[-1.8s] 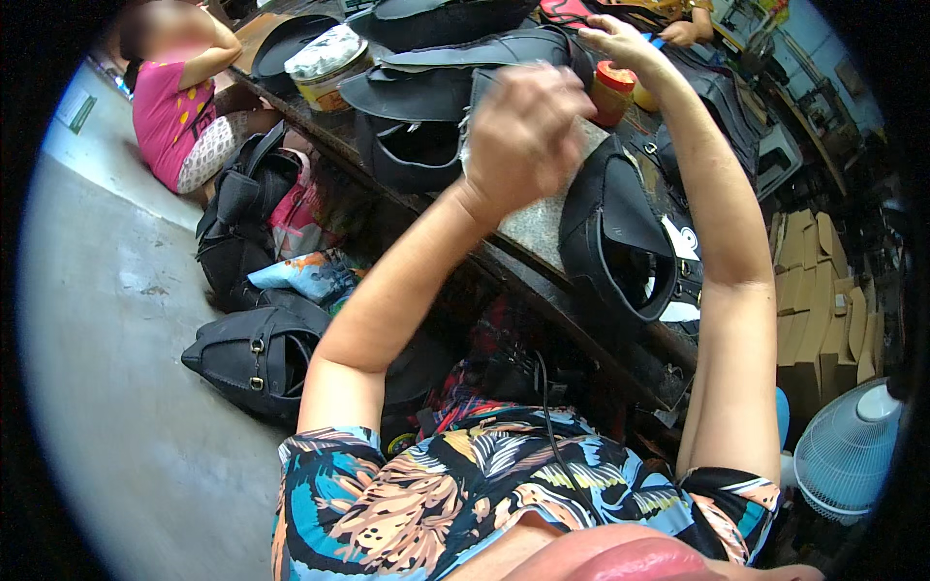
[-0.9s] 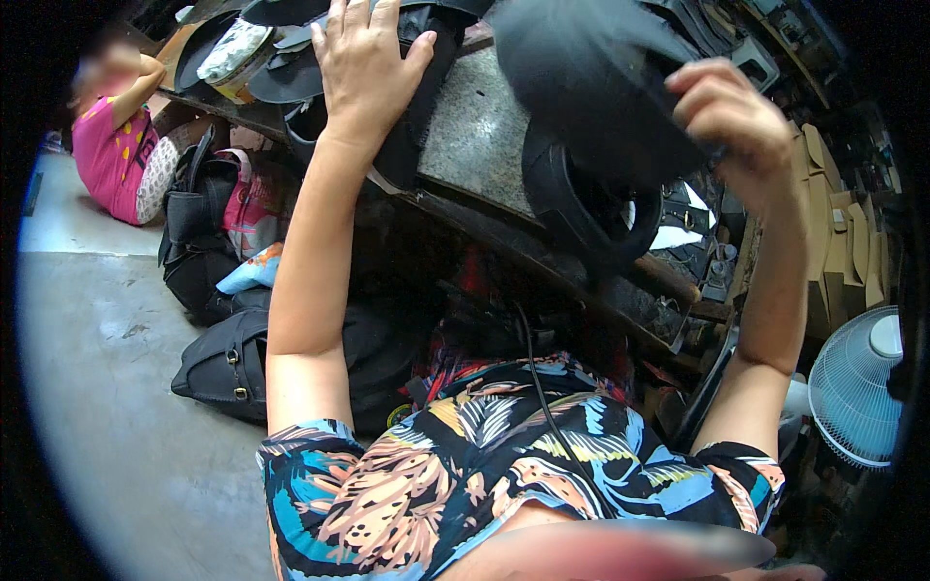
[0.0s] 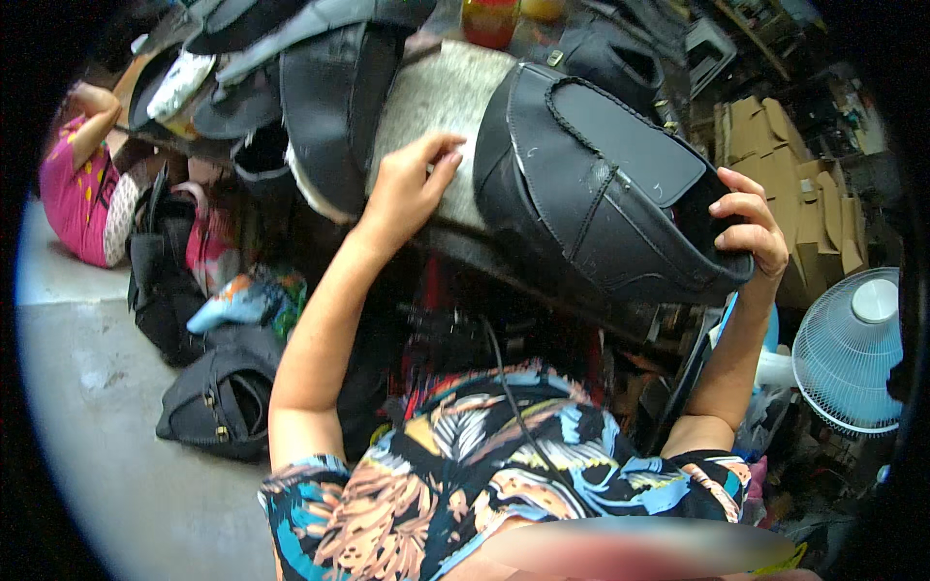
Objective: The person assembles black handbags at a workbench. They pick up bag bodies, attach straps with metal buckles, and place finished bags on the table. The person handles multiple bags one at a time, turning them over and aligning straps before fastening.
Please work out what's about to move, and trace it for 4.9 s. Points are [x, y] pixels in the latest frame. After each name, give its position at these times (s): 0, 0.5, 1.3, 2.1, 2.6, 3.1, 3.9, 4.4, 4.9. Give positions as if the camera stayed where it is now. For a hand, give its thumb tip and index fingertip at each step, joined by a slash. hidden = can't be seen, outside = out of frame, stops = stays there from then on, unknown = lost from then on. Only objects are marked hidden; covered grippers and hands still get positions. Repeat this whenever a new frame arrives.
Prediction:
black leather shoe upper: [618, 189] [608, 56] [546, 78] [546, 78] hidden hidden hidden hidden hidden
black leather shoe upper: [327, 25] [327, 25] [370, 17] outside [422, 66] [442, 126] [621, 42] [617, 32] [617, 32]
black leather shoe upper: [334, 116] [334, 116] [329, 131] [413, 119] [346, 174] [389, 205] hidden hidden hidden
black leather shoe upper: [240, 17] [240, 17] [240, 17] [240, 17] [240, 17] [240, 17] [240, 17] [247, 23] outside
left hand: [458, 155]/[460, 139] [474, 159]/[468, 144] [425, 122]/[405, 92] [420, 162]/[396, 129] [331, 49]/[348, 37] [321, 29]/[341, 19] [474, 145]/[465, 123] [456, 121]/[420, 78] [453, 123]/[420, 77]
right hand: [711, 248]/[718, 236] [658, 76]/[621, 30] outside outside [619, 127]/[617, 101] [626, 171]/[620, 172] [604, 61]/[641, 64] outside outside

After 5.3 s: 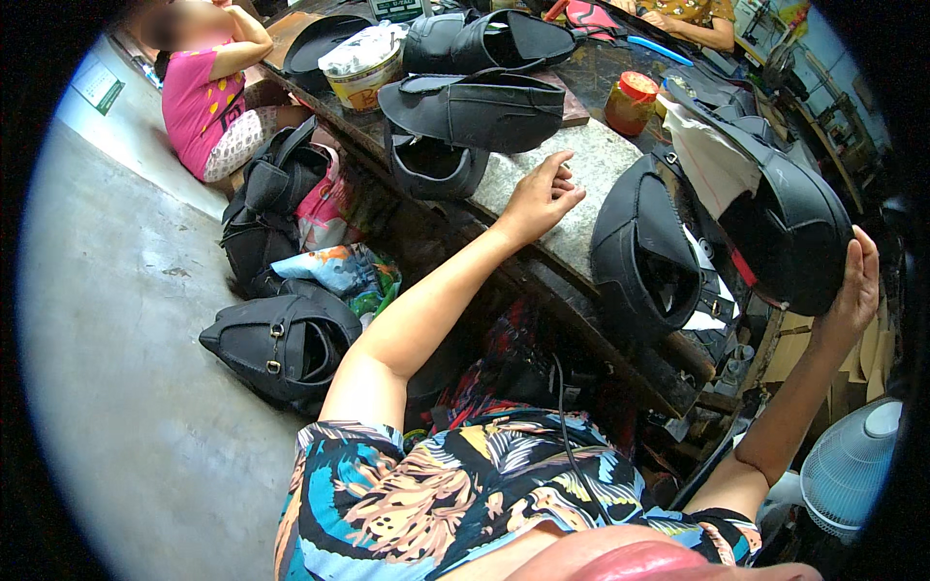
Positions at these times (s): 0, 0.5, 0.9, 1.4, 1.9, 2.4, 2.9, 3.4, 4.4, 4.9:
black leather shoe upper: [770, 203] [809, 213] [811, 179] [636, 109] [598, 126] [566, 107] [566, 107] [566, 107] hidden hidden
black leather shoe upper: [475, 110] [475, 110] [475, 110] [475, 110] [475, 110] [527, 62] [439, 128] [439, 136] stops
black leather shoe upper: [520, 39] [520, 39] [520, 39] [520, 39] [520, 39] [520, 39] [520, 39] [502, 45] [620, 102] [607, 105]
left hand: [581, 194]/[570, 154] [572, 191]/[568, 165] [573, 193]/[567, 166] [579, 192]/[572, 168] [587, 189]/[577, 162] [515, 230]/[509, 199] [412, 189]/[397, 173] [589, 241]/[610, 223] [586, 219]/[590, 184] [589, 218]/[592, 183]
right hand: [850, 248]/[846, 227] [885, 269]/[884, 251] [862, 204]/[860, 191] [673, 93]/[678, 85] [626, 121]/[627, 95] [605, 63]/[596, 46] [515, 159]/[484, 132] [493, 40]/[506, 32] [690, 139]/[681, 110] [652, 119]/[653, 97]

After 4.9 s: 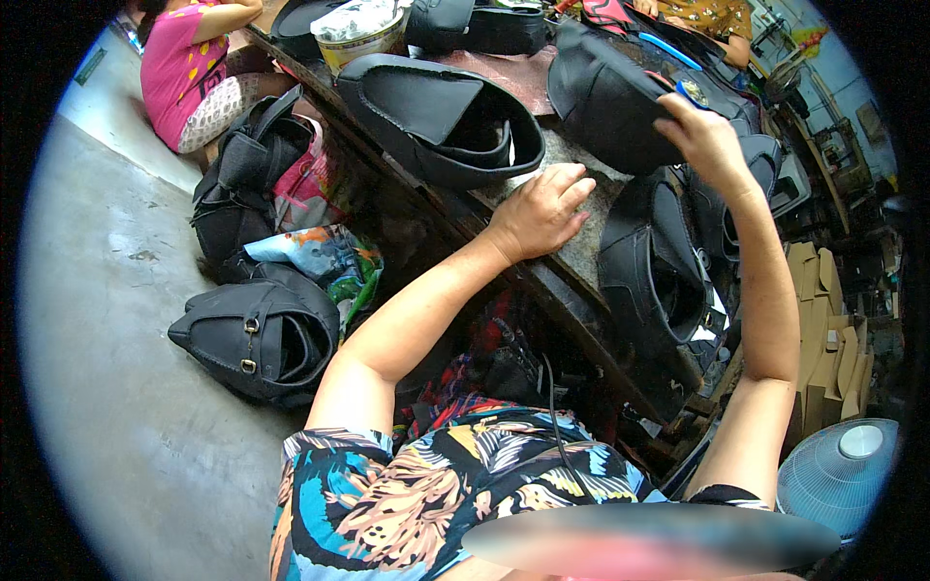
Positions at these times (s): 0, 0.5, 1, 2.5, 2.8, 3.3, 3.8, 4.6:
black leather shoe upper: [440, 23] [440, 23] [427, 30] [609, 103] [616, 110] [616, 110] hidden hidden
black leather shoe upper: [509, 29] [509, 29] [509, 29] [509, 29] [509, 29] [487, 28] [634, 130] [565, 108]
left hand: [584, 216]/[592, 181] [589, 219]/[595, 182] [601, 226]/[604, 185] [576, 214]/[575, 188] [587, 220]/[587, 190] [589, 218]/[584, 190] [579, 218]/[579, 189] [566, 211]/[565, 186]
right hand: [659, 123]/[662, 101] [648, 146]/[650, 116] [442, 42]/[402, 11] [667, 168]/[676, 137] [608, 63]/[636, 61] [520, 20]/[513, 6] [686, 191]/[677, 162] [585, 89]/[595, 42]

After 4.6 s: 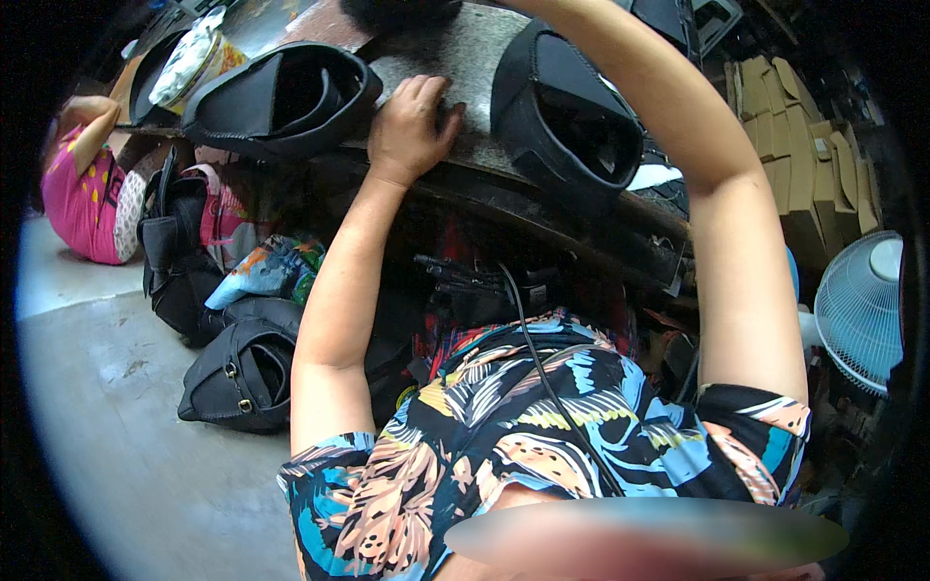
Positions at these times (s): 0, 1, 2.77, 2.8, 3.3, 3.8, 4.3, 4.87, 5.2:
black leather shoe upper: [666, 22] [666, 22] [666, 22] [666, 22] [666, 22] [666, 22] outside outside [629, 1]
black leather shoe upper: [404, 12] outside stops
left hand: [460, 106]/[446, 83] [532, 203]/[563, 138] [767, 564]/[833, 519] [730, 567]/[821, 523] [520, 249]/[530, 136] [418, 111]/[418, 99] [445, 114]/[438, 110] [467, 115]/[455, 111] [467, 115]/[457, 110]
right hand: outside [666, 184]/[672, 175] [649, 150]/[650, 140] [650, 153]/[652, 142] [702, 128]/[702, 120] [777, 105]/[774, 112] [604, 66]/[639, 20] outside [639, 17]/outside

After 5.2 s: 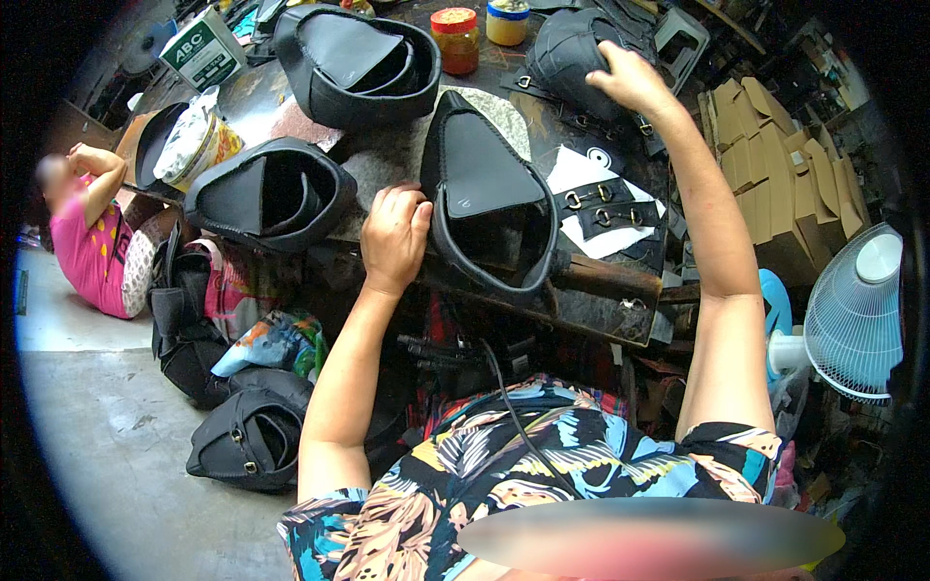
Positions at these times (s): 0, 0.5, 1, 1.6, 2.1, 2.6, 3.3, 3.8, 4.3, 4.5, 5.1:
black leather shoe upper: [577, 61] [638, 27] [568, 63] [559, 55] [565, 89] stops
left hand: [429, 204]/[422, 198] [430, 203]/[421, 200] [435, 204]/[424, 200] [434, 202]/[423, 199] [460, 188]/[442, 189] [464, 180]/[448, 177] [411, 171]/[428, 182] [392, 166]/[410, 170] [392, 190]/[397, 179] [370, 190]/[374, 179] [383, 197]/[376, 174]
right hand: [586, 76]/[599, 51] [666, 15]/[667, 7] [567, 69]/[571, 41] [570, 62]/[580, 60] [597, 142]/[585, 135] [654, 194]/[637, 185] [633, 243]/[631, 219] [610, 239]/[606, 223] [588, 256]/[588, 243] [582, 274]/[587, 261] [583, 268]/[593, 252]

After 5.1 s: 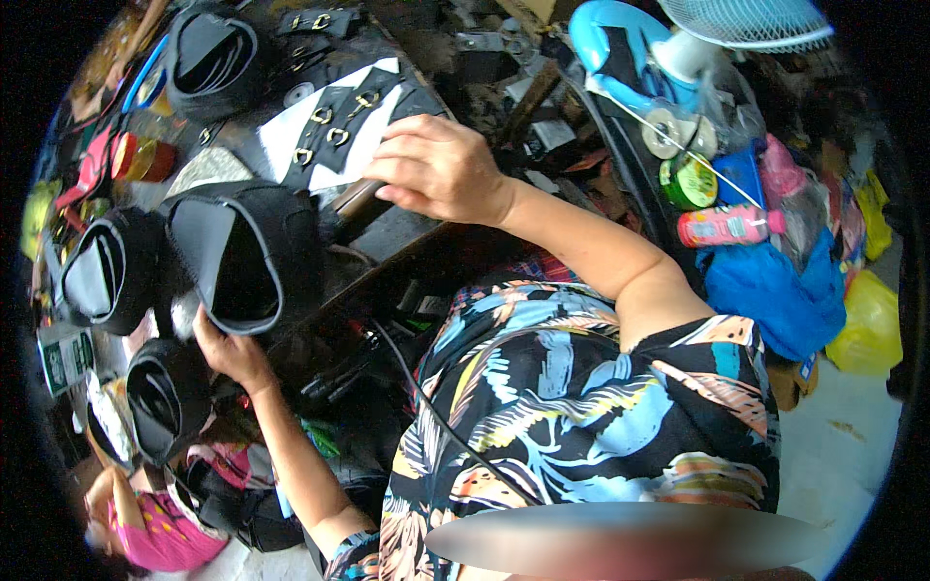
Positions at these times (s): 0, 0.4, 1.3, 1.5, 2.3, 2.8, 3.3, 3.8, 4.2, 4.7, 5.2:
black strap with metal buckle: [312, 137] [312, 137] [312, 137] [312, 137] [312, 137] [308, 158] [278, 109] hidden hidden hidden hidden
black strap with metal buckle: [352, 119] [352, 119] [352, 119] [352, 119] [352, 119] [352, 119] [352, 119] [337, 140] [275, 174] [343, 234] [340, 121]
left hand: [222, 309]/[202, 301] [224, 310]/[211, 297] [224, 303]/[205, 293] [222, 307]/[205, 293] [220, 309]/[207, 296] [223, 305]/[208, 295] [224, 306]/[210, 296] [225, 306]/[209, 295] [216, 363]/[218, 336] [227, 339]/[239, 315] [194, 302]/[201, 266]
right hand: [379, 194]/[369, 172] [395, 185]/[382, 169] [342, 111]/[326, 97] [358, 52]/[343, 45] [325, 76]/[312, 73] [338, 125]/[318, 118] [329, 94]/[319, 78] [343, 146]/[330, 125] [280, 165]/[271, 164] [347, 229]/[335, 228] [354, 103]/[329, 108]

